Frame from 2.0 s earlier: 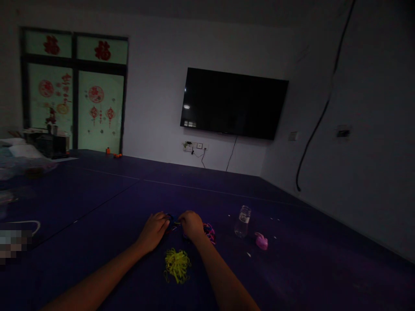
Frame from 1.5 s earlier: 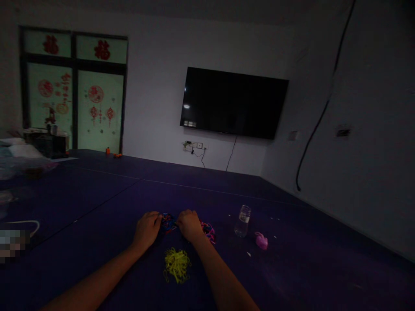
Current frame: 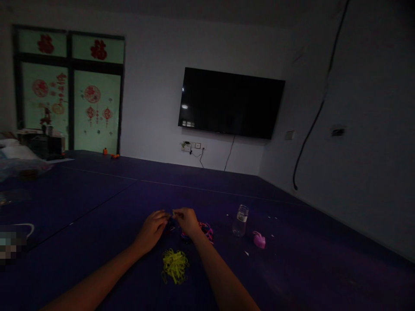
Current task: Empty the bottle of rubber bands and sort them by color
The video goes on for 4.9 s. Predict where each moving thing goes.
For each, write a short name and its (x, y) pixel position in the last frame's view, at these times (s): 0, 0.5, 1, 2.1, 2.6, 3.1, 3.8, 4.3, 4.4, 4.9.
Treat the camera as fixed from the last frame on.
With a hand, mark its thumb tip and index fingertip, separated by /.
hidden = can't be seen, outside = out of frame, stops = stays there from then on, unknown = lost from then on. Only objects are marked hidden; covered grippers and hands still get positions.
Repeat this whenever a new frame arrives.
yellow rubber band: (172, 215) (171, 217) (175, 249) hidden hidden hidden hidden hidden hidden hidden
left hand: (166, 222)/(174, 220) (167, 223)/(175, 221) (157, 214)/(161, 218) (155, 216)/(160, 212) (155, 217)/(161, 213) (156, 217)/(162, 213) stops
right hand: (175, 217)/(169, 214) (176, 217)/(172, 219) (177, 253)/(179, 252) (191, 227)/(190, 223) (193, 221)/(191, 222) (192, 226)/(191, 223) (189, 219)/(190, 220) (192, 226)/(190, 224) (190, 230)/(190, 227) (187, 226)/(184, 227)

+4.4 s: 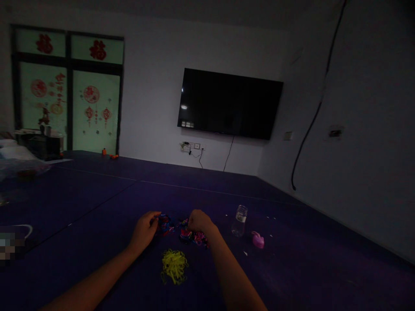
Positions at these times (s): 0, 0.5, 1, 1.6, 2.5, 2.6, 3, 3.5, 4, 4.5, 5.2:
yellow rubber band: hidden hidden hidden hidden hidden hidden hidden (177, 224) (167, 221) (169, 229) (178, 251)
left hand: (156, 218)/(162, 215) (157, 219)/(163, 214) (170, 233)/(182, 228) (171, 232)/(179, 228) (166, 229)/(174, 222) (163, 227)/(170, 221) (163, 226)/(169, 223) (164, 227)/(171, 223) (173, 229)/(171, 227) (167, 221)/(167, 229) (167, 222)/(169, 227)
right hand: (189, 231)/(189, 227) (186, 227)/(183, 228) (180, 225)/(176, 227) (181, 222)/(175, 223) (185, 218)/(182, 220) (186, 217)/(183, 218) (186, 222)/(183, 223) (184, 222)/(182, 222) (170, 221)/(165, 224) (173, 229)/(172, 233) (184, 243)/(185, 241)

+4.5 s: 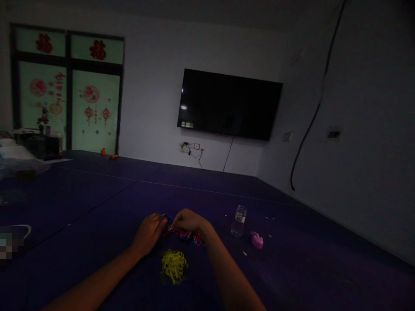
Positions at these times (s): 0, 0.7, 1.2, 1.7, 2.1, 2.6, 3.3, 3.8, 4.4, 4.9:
yellow rubber band: (169, 229) (177, 251) hidden hidden hidden hidden hidden hidden hidden hidden
yellow rubber band: hidden hidden hidden hidden hidden (186, 219) (166, 220) (167, 234) hidden hidden
left hand: (167, 221)/(167, 229) (166, 222)/(169, 227) (168, 222)/(167, 232) (168, 222)/(166, 234) (168, 223)/(167, 234) (169, 224)/(168, 234) (166, 225)/(166, 229) (156, 223)/(161, 217) (156, 224)/(162, 221) (158, 224)/(163, 222)
right hand: (173, 229)/(171, 233) (184, 243)/(184, 241) (194, 236)/(190, 228) (193, 220)/(191, 219) (192, 221)/(190, 222) (190, 220)/(188, 222) (168, 221)/(166, 225) (168, 241)/(170, 242) (186, 217)/(187, 218) (190, 222)/(189, 222)

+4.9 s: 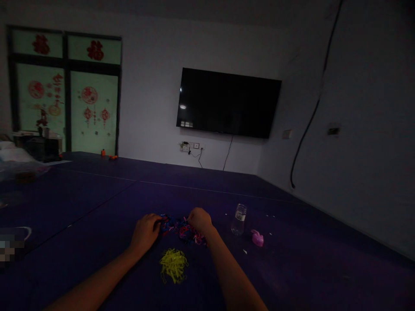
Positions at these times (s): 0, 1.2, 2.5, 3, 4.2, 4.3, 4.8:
left hand: (158, 223)/(164, 221) (162, 228)/(168, 229) stops
right hand: (191, 221)/(189, 221) (204, 220)/(201, 217) (198, 218)/(195, 217) (200, 226)/(201, 222) (202, 222)/(197, 223) (202, 222)/(197, 219) (197, 224)/(197, 223)

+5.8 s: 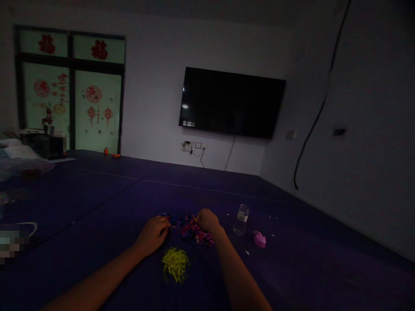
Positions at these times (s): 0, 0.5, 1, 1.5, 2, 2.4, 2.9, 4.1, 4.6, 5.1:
pile of mixed pink and blue rubber bands: (188, 228) (188, 228) (188, 228) (188, 228) (188, 228) (188, 228) (188, 228) (180, 228) (178, 226) (181, 224)
yellow rubber band: (196, 219) (194, 212) (175, 220) (184, 214) (171, 220) (171, 228) (173, 248) hidden hidden hidden
left hand: (165, 229)/(172, 230) (165, 229)/(172, 229) (173, 229)/(175, 226) (169, 225)/(170, 230) (169, 225)/(170, 229) (164, 217)/(167, 216) (162, 214)/(166, 216) (153, 207)/(156, 216) (153, 207)/(156, 223) (152, 205)/(161, 216)
right hand: (197, 223)/(197, 223) (193, 218)/(193, 223) (174, 227)/(176, 229) (185, 217)/(183, 219) (170, 225)/(171, 227) (172, 235)/(173, 235) (176, 240)/(177, 238) (210, 217)/(199, 226) (201, 221)/(190, 223) (202, 219)/(190, 221)

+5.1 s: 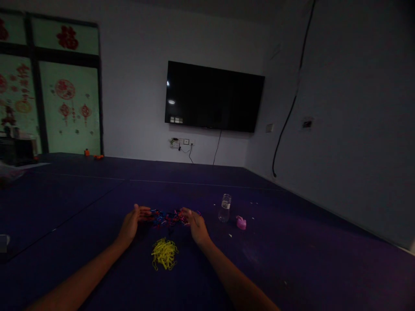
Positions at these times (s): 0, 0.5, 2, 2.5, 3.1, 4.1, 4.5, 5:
pile of yellow rubber bands: (165, 253) (165, 253) (165, 253) (165, 253) (165, 253) (165, 253) (147, 255) (125, 262)
left hand: (139, 203)/(150, 213) (148, 207)/(159, 216) (151, 213)/(160, 225) (160, 223)/(163, 229) (150, 214)/(149, 224) (157, 220)/(160, 223) (140, 209)/(144, 211) (127, 208)/(132, 209)
right hand: (189, 211)/(179, 214) (189, 212)/(184, 209) (183, 216)/(182, 227) (176, 226)/(174, 228) (186, 218)/(186, 223) (169, 231)/(166, 228) (134, 259)/(150, 234) (113, 276)/(109, 259)

